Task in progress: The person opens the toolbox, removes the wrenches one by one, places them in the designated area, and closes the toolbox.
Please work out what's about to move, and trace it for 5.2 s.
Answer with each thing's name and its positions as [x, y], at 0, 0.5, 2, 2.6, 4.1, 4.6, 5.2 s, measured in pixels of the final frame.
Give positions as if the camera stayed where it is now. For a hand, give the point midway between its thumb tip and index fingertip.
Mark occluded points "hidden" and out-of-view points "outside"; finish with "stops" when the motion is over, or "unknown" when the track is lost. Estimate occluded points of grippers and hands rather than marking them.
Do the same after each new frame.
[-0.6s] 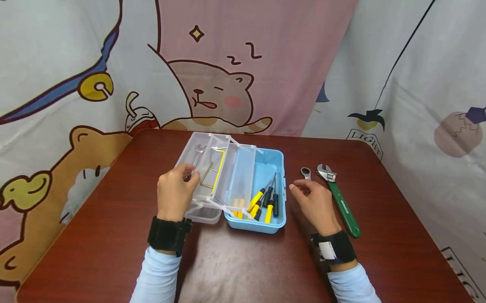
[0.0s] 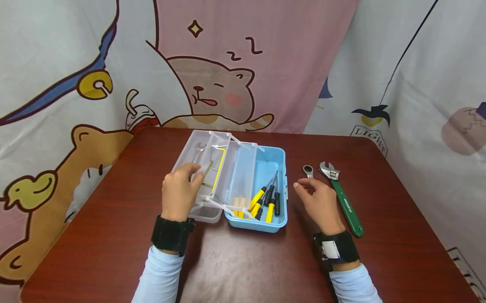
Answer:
left hand: [195, 170] [187, 168] [187, 170] [186, 174] [187, 172] [185, 173] [181, 166]

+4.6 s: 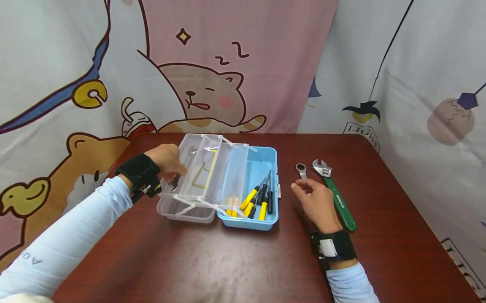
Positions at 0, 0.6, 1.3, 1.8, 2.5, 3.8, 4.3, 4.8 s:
silver double open-end wrench: [185, 166] [176, 157] [186, 170] [206, 175] [225, 180] [242, 190] [248, 193] [253, 195]
left hand: [176, 175] [171, 168] [184, 183] [206, 189] [225, 194] [242, 203] [248, 207] [253, 209]
right hand: [295, 185] [295, 185] [295, 185] [295, 185] [294, 185] [290, 185] [288, 186] [284, 187]

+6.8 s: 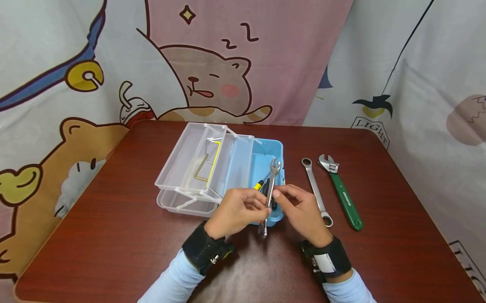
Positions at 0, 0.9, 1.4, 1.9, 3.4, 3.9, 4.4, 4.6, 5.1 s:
silver double open-end wrench: [270, 196] [276, 193] [308, 177] [342, 170] [371, 195] [369, 197] [366, 205] stops
left hand: [269, 212] [276, 208] [271, 202] [269, 203] [272, 206] [271, 206] [271, 205] [271, 205] [253, 192]
right hand: [273, 193] [270, 199] [301, 180] [343, 169] [374, 196] [370, 199] [367, 206] [367, 206] [372, 200]

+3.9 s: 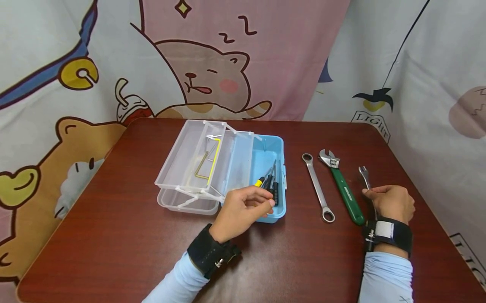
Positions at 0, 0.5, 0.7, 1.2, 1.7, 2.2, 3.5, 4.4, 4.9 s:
left hand: [274, 204] [274, 203] [273, 203] [255, 190] [166, 157] [148, 169] [160, 191] [156, 174] [157, 163]
right hand: [372, 194] [369, 201] [369, 201] [374, 195] [344, 173] [313, 177] [307, 180] stops

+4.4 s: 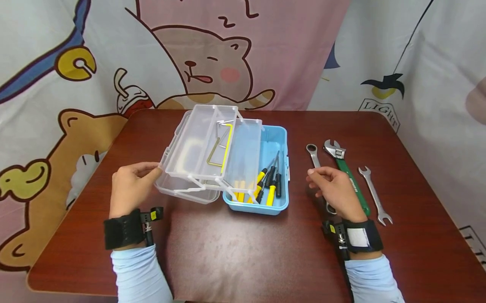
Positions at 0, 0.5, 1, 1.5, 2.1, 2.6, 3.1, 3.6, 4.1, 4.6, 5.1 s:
blue toolbox with clear lid: [234, 162] [233, 160] [236, 157] [245, 157] [253, 158] [257, 160] [259, 162] stops
left hand: [156, 167] [155, 156] [171, 164] [202, 164] [245, 176] [257, 182] [267, 188] [272, 190] [272, 190] [272, 187] [236, 160]
right hand: [310, 173] [309, 173] [308, 174] [307, 174] [309, 173] [310, 173] [311, 173] [312, 172] [309, 173] [296, 175] [293, 174]

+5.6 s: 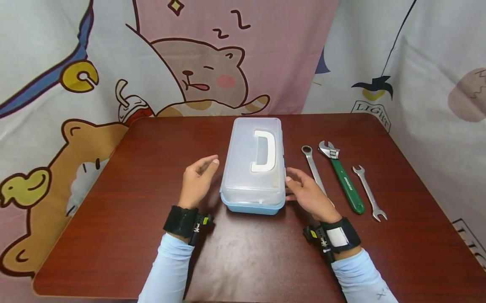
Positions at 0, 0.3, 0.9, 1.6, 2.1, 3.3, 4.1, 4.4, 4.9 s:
left hand: [216, 158] [222, 164] [226, 165] stops
right hand: [287, 174] [288, 173] [287, 173] [288, 171] [294, 169] [290, 171] [290, 169] [290, 168] [295, 166]

